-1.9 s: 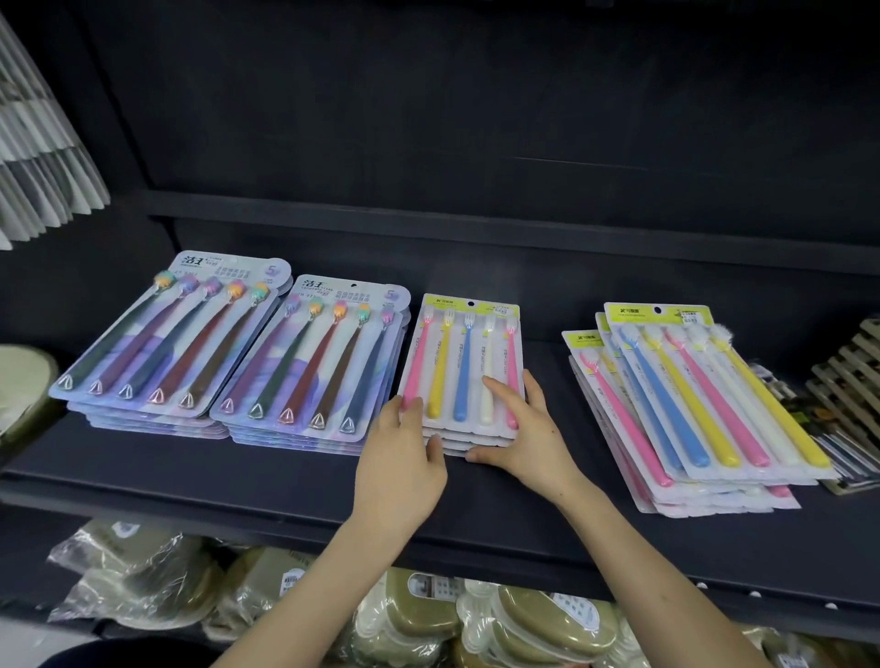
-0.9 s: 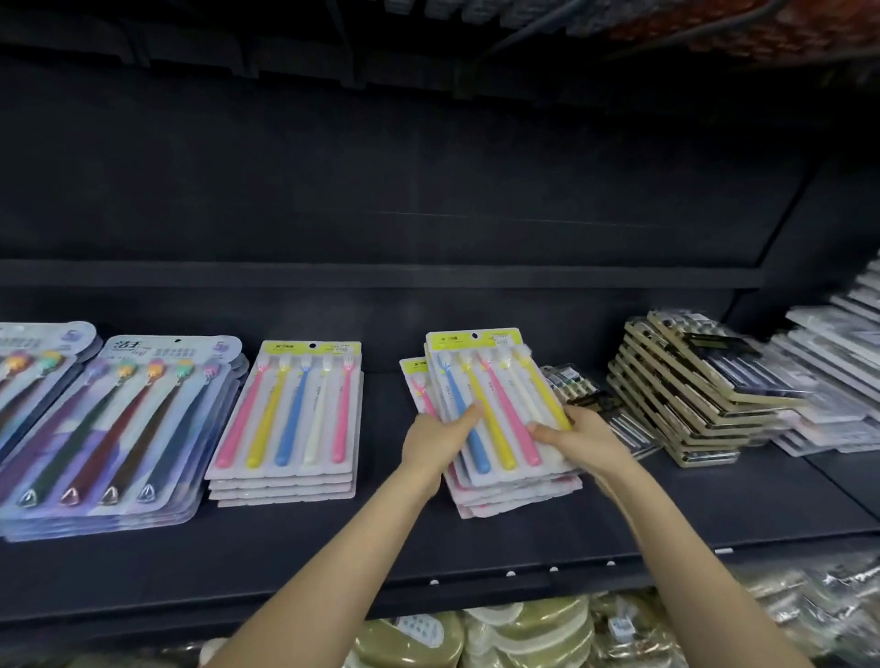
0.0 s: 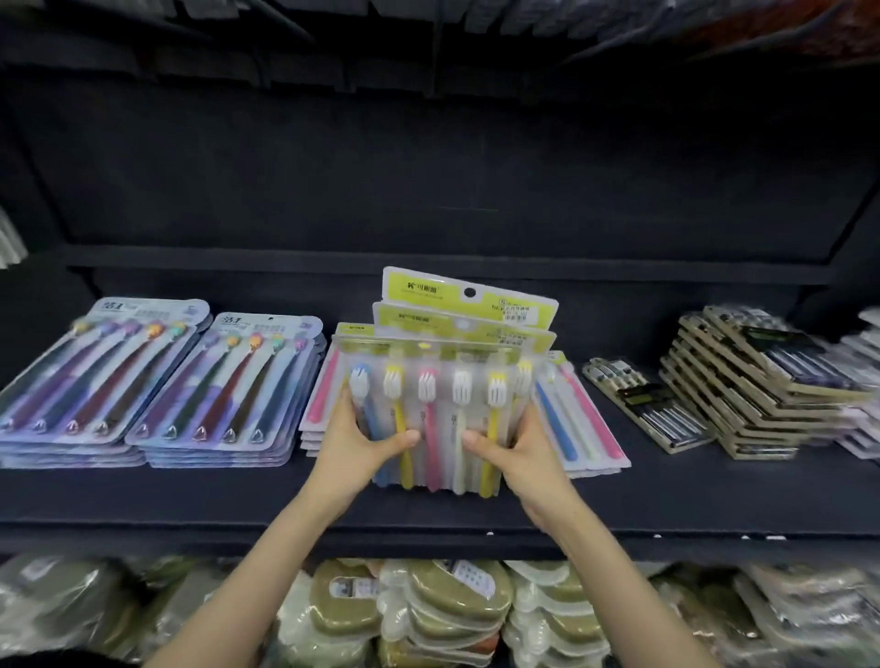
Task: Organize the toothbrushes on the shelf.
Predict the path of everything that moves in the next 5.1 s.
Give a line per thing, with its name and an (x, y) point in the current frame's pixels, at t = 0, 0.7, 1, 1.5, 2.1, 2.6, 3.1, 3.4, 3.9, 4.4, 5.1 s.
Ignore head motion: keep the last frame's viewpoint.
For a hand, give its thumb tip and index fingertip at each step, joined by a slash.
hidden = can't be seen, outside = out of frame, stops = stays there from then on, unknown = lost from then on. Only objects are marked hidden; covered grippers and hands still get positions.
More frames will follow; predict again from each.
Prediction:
yellow-topped toothbrush packs (blue, yellow, pink): (443, 399) (429, 418) (423, 400) (368, 359) (364, 354) (364, 354) (364, 354) (364, 354) (364, 354) (364, 354) hidden
yellow-topped toothbrush packs (pink, yellow, blue): (577, 420) (577, 420) (577, 420) (577, 420) (577, 420) (532, 401) (552, 424) (561, 416) (522, 398) (525, 400) (365, 351)
left hand: (422, 430)/(374, 372) (424, 457)/(359, 391) (417, 415)/(366, 383) (361, 351)/(318, 361) (349, 339)/(316, 351) (499, 398)/(494, 397) (533, 430)/(518, 431) (529, 445)/(495, 412) (496, 420)/(430, 333) (488, 430)/(466, 378) (344, 335)/(313, 359)
right hand: (458, 434)/(490, 384) (462, 454)/(480, 411) (460, 406)/(459, 390) (401, 354)/(405, 370) (404, 347)/(415, 374) (581, 417)/(604, 421) (561, 461)/(570, 448) (573, 420)/(575, 399) (531, 416)/(551, 375) (546, 420)/(551, 411) (397, 334)/(409, 361)

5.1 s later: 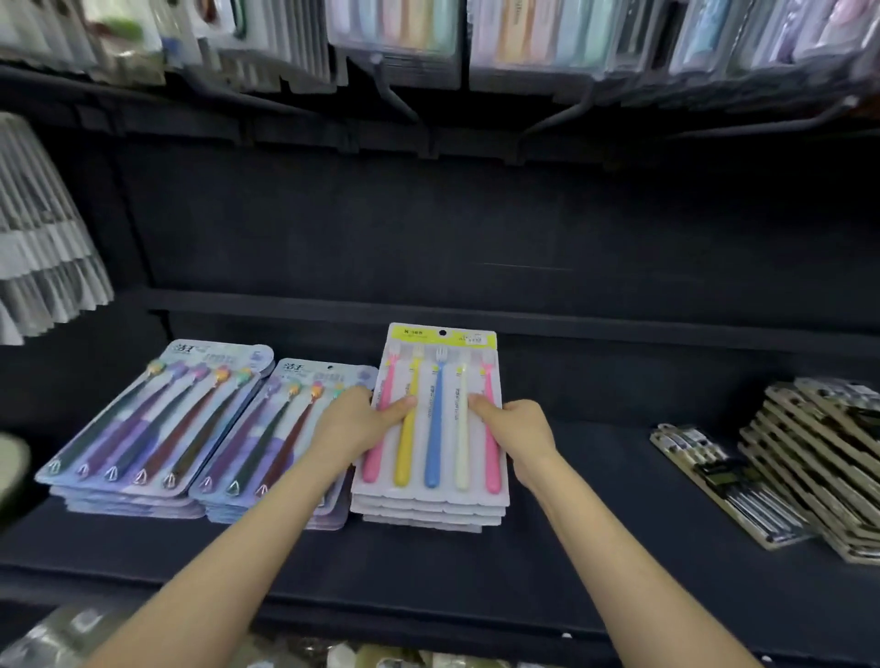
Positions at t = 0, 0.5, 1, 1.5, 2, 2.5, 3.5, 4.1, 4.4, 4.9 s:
yellow-topped toothbrush packs (pink, yellow, blue): (436, 416) (430, 399) stops
single gold and black toothbrush box: (729, 483) (729, 483) (729, 483) (729, 483) (720, 471) (714, 499) outside stops
stack of gold and black toothbrush boxes: (832, 430) (832, 430) (832, 430) (832, 430) (832, 430) (832, 430) (851, 444) (712, 440) (708, 446) (681, 469)
left hand: (412, 396)/(380, 419) (408, 374)/(371, 398) (344, 379)/(357, 389) (604, 518)/(596, 501) (620, 509)/(604, 477) (698, 500)/(651, 464) outside/(879, 457) (764, 485)/(690, 398) (786, 492)/(678, 412) (722, 454)/(701, 470)
right hand: (466, 397)/(475, 425) (463, 380)/(474, 407) (490, 393)/(482, 406) (707, 544)/(726, 534) (713, 507)/(730, 488) outside outside (747, 488)/(737, 442) (750, 478)/(729, 443) (706, 452)/(698, 470)

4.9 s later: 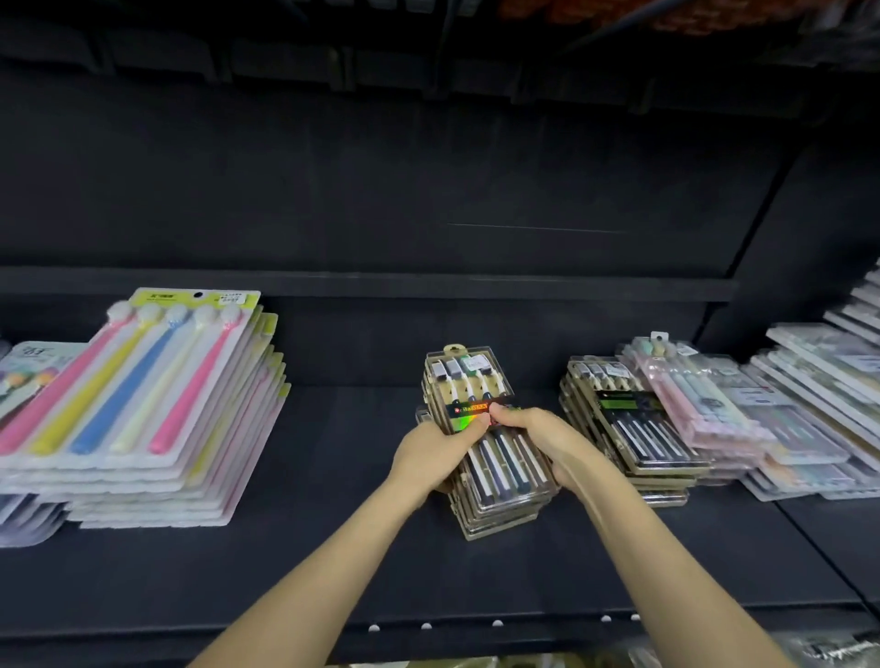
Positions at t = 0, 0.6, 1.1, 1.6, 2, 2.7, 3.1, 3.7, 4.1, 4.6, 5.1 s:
single gold and black toothbrush box: (495, 523) (497, 527) (448, 444) (414, 365) (401, 368) (380, 548) (373, 551) (318, 513) (283, 504) (280, 503) (276, 502)
stack of gold and black toothbrush boxes: (484, 430) (480, 439) (483, 473) (412, 461) (408, 459) (385, 449) (384, 446) (331, 420) (300, 410) (281, 410) (281, 410)
left hand: (489, 413)/(479, 431) (478, 421)/(472, 437) (491, 479)/(462, 419) (407, 513)/(377, 406) (403, 514)/(375, 416) (385, 417)/(376, 438) (355, 404)/(346, 427) (187, 390)/(192, 366) (181, 393)/(191, 370) (349, 388)/(344, 377) (618, 423)/(582, 413)
right hand: (483, 411)/(482, 431) (473, 426)/(475, 442) (490, 496)/(500, 432) (406, 526)/(428, 429) (395, 522)/(427, 430) (370, 424)/(381, 440) (378, 446)/(387, 436) (325, 428)/(328, 415) (288, 418)/(287, 410) (511, 432)/(532, 416) (666, 427)/(692, 407)

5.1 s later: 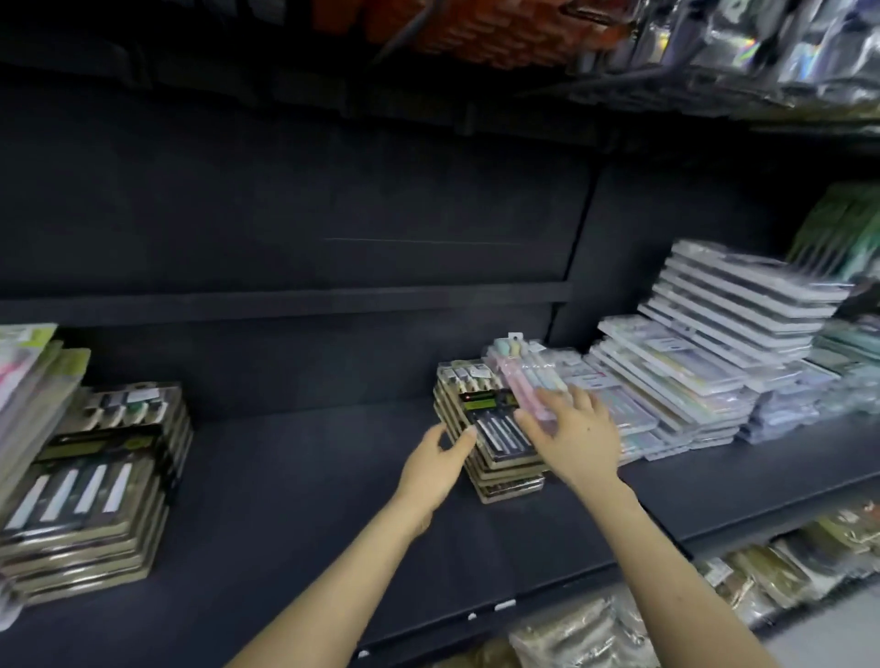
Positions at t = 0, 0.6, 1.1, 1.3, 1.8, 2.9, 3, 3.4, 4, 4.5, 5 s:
stack of gold and black toothbrush boxes: (488, 420) (492, 421) (460, 436) (454, 437) (419, 483) (336, 473) (331, 473) (322, 473) (324, 480) (224, 450) (220, 448)
left hand: (474, 423)/(448, 416) (499, 418)/(468, 403) (443, 435)/(441, 414) (444, 424)/(438, 430) (416, 459)/(421, 465) (340, 548)/(283, 446) (334, 540)/(294, 450) (325, 457)/(319, 473) (217, 452)/(211, 431) (132, 518)/(122, 438) (133, 532)/(134, 439)
right hand: (520, 419)/(541, 398) (538, 439)/(543, 459) (489, 429)/(493, 445) (465, 439)/(454, 445) (436, 508)/(429, 487) (312, 532)/(343, 445) (307, 520)/(338, 439) (331, 463)/(318, 450) (326, 479)/(320, 475) (223, 452)/(221, 449) (225, 441)/(263, 432)

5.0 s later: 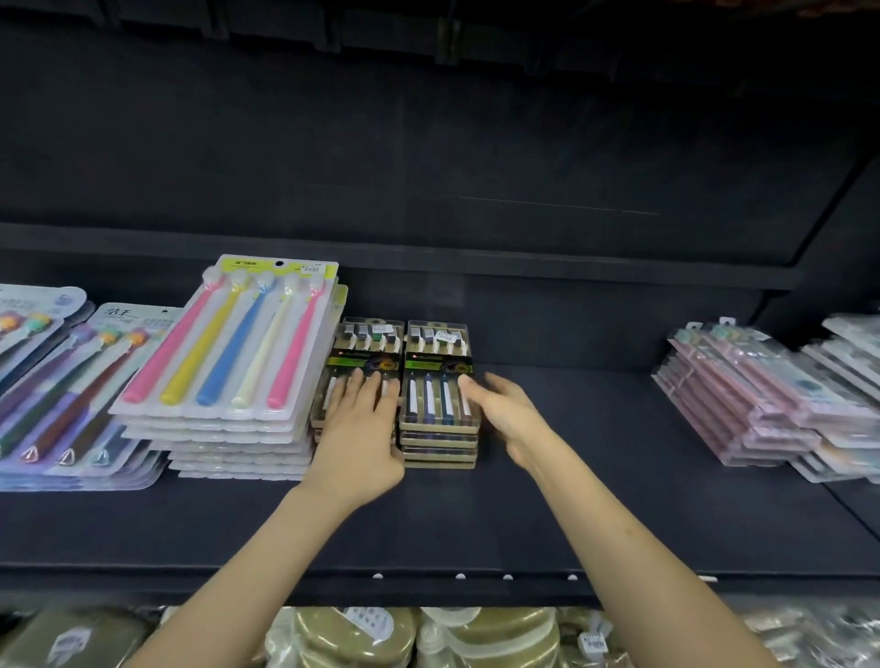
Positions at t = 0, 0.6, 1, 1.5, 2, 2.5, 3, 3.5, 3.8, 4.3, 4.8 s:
stack of pink toothbrush boxes: (745, 399) (745, 399) (741, 391) (733, 386) (729, 400) (703, 415) (629, 423) (633, 417) (598, 422) (596, 419) (527, 390)
pink toothbrush box: hidden hidden hidden hidden hidden hidden hidden hidden hidden (603, 397) (531, 370)
left hand: (397, 434)/(398, 362) (680, 400)/(667, 382) (742, 362)/(729, 366) (735, 355)/(694, 358) (724, 383)/(698, 380) (713, 448)/(665, 368) (648, 481)/(569, 386) (642, 415)/(599, 392) (599, 399)/(582, 418) (515, 369)/(500, 360) (458, 392)/(452, 363)
right hand: (457, 377)/(472, 375) (824, 378)/(851, 377) (771, 380)/(787, 393) (750, 370)/(759, 371) (748, 389)/(740, 399) (732, 418)/(707, 374) (626, 474)/(622, 399) (626, 404)/(599, 402) (580, 392)/(569, 410) (589, 417)/(576, 413) (521, 387)/(513, 388)

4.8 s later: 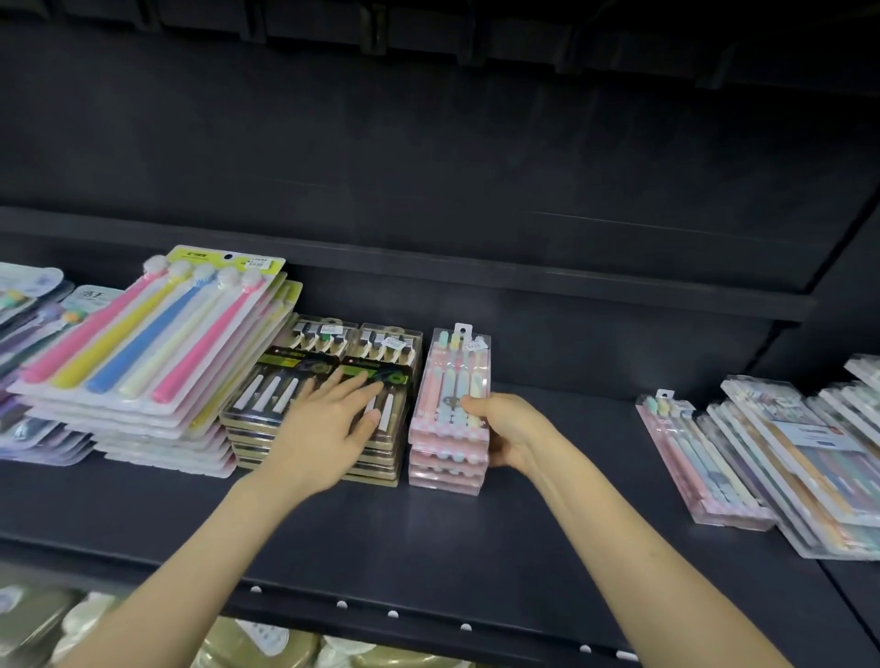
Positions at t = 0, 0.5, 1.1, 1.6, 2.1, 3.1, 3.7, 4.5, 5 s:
pink toothbrush box: (701, 463) (701, 463) (696, 459) (569, 451) (523, 447) (509, 475) stops
pink toothbrush box: (452, 387) (450, 384) (456, 383) (456, 383) (456, 383) (457, 385) (508, 417) stops
stack of clear multicolor toothbrush boxes: (804, 461) (804, 461) (804, 461) (804, 461) (804, 461) (804, 461) (804, 461) (804, 461) (825, 460)
left hand: (376, 403)/(381, 371) (432, 423)/(427, 380) (531, 460)/(531, 429) (458, 433)/(449, 418) (442, 449)/(450, 416) (443, 438)/(441, 394) (431, 451)/(436, 432) (763, 453)/(730, 448) (795, 443)/(775, 423)
right hand: (457, 404)/(453, 404) (452, 402)/(447, 404) (701, 483)/(732, 486) (546, 478)/(593, 459) (523, 461)/(561, 478) (463, 405)/(469, 415) (516, 441)/(513, 433) (876, 486)/outside (827, 475)/(848, 470)

